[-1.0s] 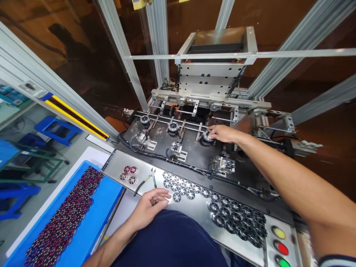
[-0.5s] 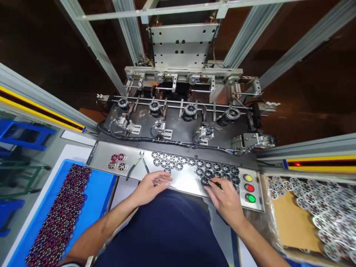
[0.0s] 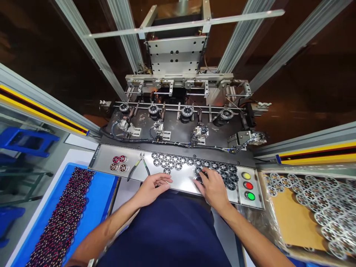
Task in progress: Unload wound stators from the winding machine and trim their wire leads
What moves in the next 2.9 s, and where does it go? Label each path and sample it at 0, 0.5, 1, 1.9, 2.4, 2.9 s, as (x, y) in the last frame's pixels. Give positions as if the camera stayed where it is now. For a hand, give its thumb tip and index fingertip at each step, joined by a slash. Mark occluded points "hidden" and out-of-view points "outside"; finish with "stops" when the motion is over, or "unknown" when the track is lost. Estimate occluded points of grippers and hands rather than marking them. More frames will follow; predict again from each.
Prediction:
round black and silver stator: (200, 179) (181, 175) (171, 174) (229, 108) (225, 115) (225, 115)
round black and silver stator: (197, 171) (197, 171) (197, 171) (197, 171) (201, 181) hidden
left hand: (172, 184)/(172, 178) (171, 179)/(171, 169) (168, 173)/(173, 168) (207, 203)/(208, 200) (205, 188)/(207, 186) (185, 181)/(188, 181)
right hand: (195, 178)/(196, 174) (180, 176)/(180, 177) (174, 178)/(170, 175) (227, 108)/(226, 112) (225, 111)/(225, 107) (222, 110)/(223, 108)

